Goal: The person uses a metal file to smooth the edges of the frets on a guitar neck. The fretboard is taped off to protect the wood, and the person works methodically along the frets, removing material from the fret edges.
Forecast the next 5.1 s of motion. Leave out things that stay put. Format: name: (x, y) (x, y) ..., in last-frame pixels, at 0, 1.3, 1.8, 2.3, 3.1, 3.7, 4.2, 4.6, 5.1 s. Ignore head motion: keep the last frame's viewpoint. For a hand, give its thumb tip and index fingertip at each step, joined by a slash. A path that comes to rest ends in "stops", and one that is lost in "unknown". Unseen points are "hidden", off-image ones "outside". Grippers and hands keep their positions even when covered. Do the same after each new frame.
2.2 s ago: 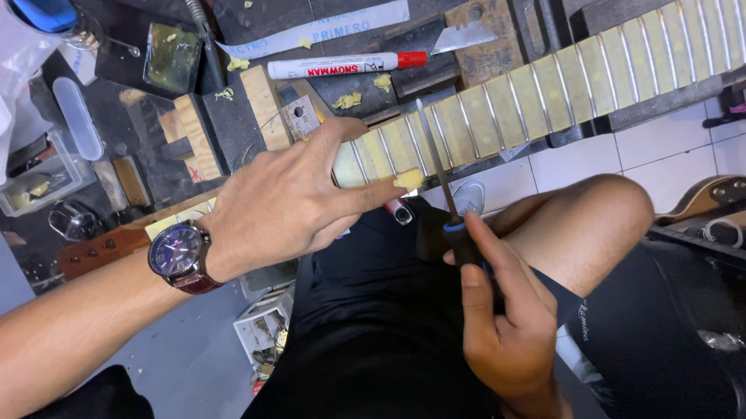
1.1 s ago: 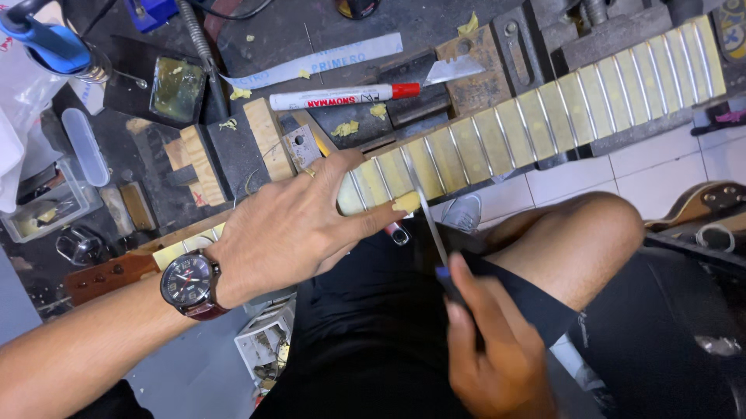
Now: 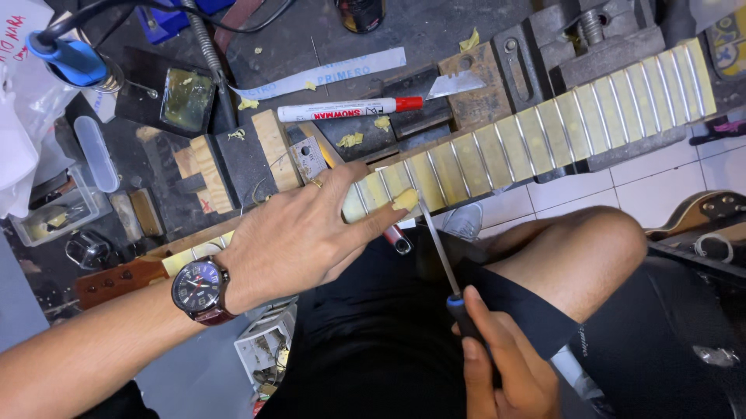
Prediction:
metal file with black and blue handle: (452, 282) (452, 280) (445, 233) (451, 292) (442, 267) (452, 275) (440, 245) (436, 272) (438, 258)
left hand: (366, 221)/(398, 199) (361, 225)/(399, 211) (364, 231)/(397, 214) (364, 226)/(397, 212) (365, 226)/(400, 209) (362, 225)/(402, 212) (368, 228)/(392, 213) (369, 229)/(392, 211) (367, 229)/(400, 212)
right hand: (467, 330)/(461, 281) (473, 327)/(463, 280) (469, 292)/(467, 243) (467, 339)/(468, 293) (458, 325)/(457, 280) (473, 336)/(475, 285) (452, 301)/(453, 258) (445, 326)/(444, 299) (451, 309)/(433, 285)

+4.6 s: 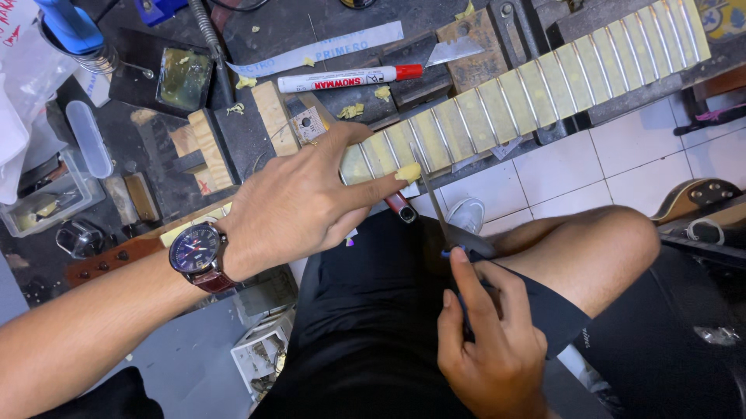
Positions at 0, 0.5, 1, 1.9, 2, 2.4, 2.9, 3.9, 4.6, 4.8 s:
metal file with black and blue handle: (445, 233) (446, 221) (432, 180) (434, 179) (450, 227) (439, 195) (444, 230) (444, 212) (450, 231) (435, 185)
left hand: (376, 192)/(398, 175) (373, 193)/(406, 176) (369, 184)/(404, 165) (370, 187)/(402, 158) (366, 183)/(400, 160) (371, 184)/(402, 158) (378, 188)/(400, 152) (378, 177)/(402, 154) (374, 182)/(400, 155) (368, 180)/(402, 157)
right hand: (457, 288)/(456, 257) (461, 273)/(443, 246) (446, 248)/(443, 205) (446, 246)/(450, 199) (454, 281)/(457, 245) (454, 261)/(447, 216) (455, 285)/(442, 241) (451, 267)/(456, 219) (460, 287)/(464, 251) (449, 247)/(451, 204)

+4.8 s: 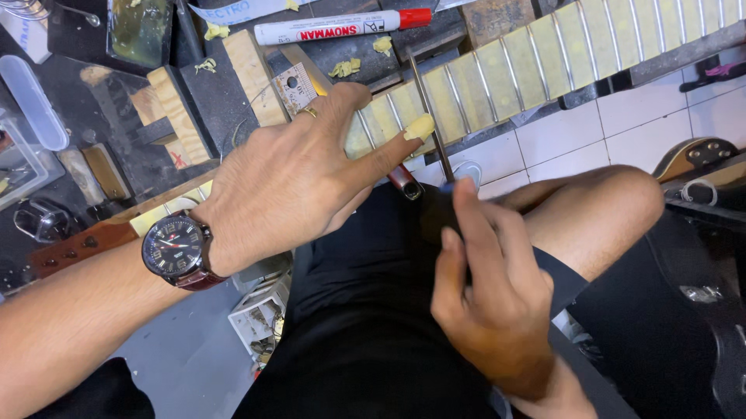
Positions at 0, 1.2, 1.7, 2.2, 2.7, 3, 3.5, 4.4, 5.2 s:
metal file with black and blue handle: (445, 164) (458, 210) (434, 135) (464, 222) (462, 216) (454, 187) (456, 213) (447, 190) (464, 226)
left hand: (365, 156)/(406, 129) (376, 163)/(399, 133) (374, 154)/(403, 123) (378, 161)/(408, 135) (357, 159)/(404, 131) (356, 158)/(403, 129) (380, 162)/(400, 135) (377, 160)/(400, 135) (361, 163)/(404, 140)
right hand: (459, 234)/(464, 187) (469, 269)/(471, 227) (447, 211)/(454, 159) (471, 278)/(478, 245) (470, 269)/(477, 224) (468, 250)/(475, 203) (464, 264)/(465, 234) (460, 250)/(467, 213) (468, 274)/(466, 242)

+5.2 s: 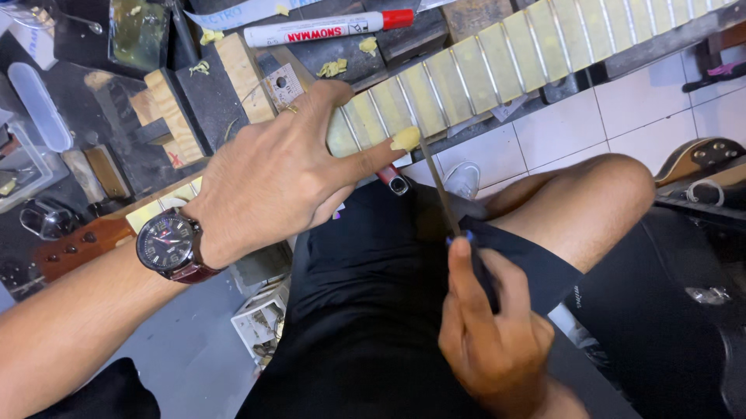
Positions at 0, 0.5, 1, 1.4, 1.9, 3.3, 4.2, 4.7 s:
metal file with black and blue handle: (451, 219) (446, 190) (432, 172) (453, 213) (434, 156) (452, 205) (452, 210) (465, 185)
left hand: (351, 158)/(392, 135) (346, 151)/(397, 133) (363, 151)/(392, 129) (367, 158)/(395, 136) (366, 152)/(395, 130) stops
right hand: (456, 266)/(452, 234) (451, 245)/(455, 210) (448, 235)/(454, 192) (463, 268)/(471, 238) (452, 218)/(454, 185) (463, 260)/(471, 226) (461, 260)/(469, 222) (486, 244)/(493, 197)

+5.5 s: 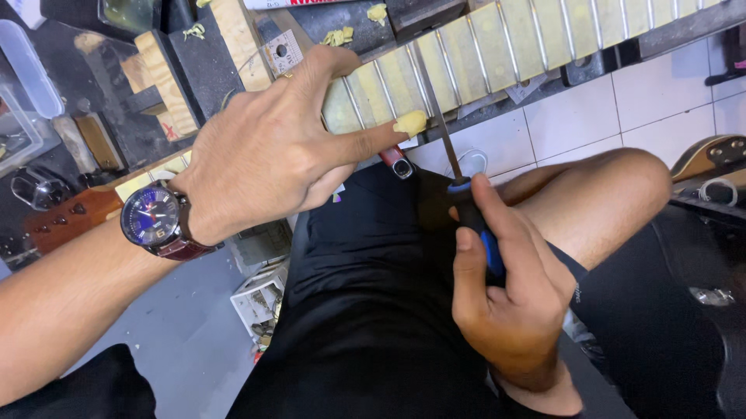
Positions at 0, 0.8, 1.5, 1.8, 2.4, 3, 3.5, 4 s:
metal file with black and blue handle: (455, 164) (448, 177) (440, 162) (456, 159) (426, 107) (462, 208) (475, 170) (452, 204)
left hand: (363, 135)/(399, 116) (359, 136)/(398, 118) (344, 133)/(397, 120) (356, 143)/(391, 119) (365, 136)/(393, 97) (358, 132)/(395, 106) (364, 143)/(383, 129) (346, 133)/(403, 106)
right hand: (473, 227)/(486, 184) (471, 240)/(480, 193) (456, 225)/(456, 183) (476, 225)/(480, 171) (452, 192)/(455, 132) (485, 258)/(486, 208) (501, 243)/(504, 193) (457, 253)/(456, 224)

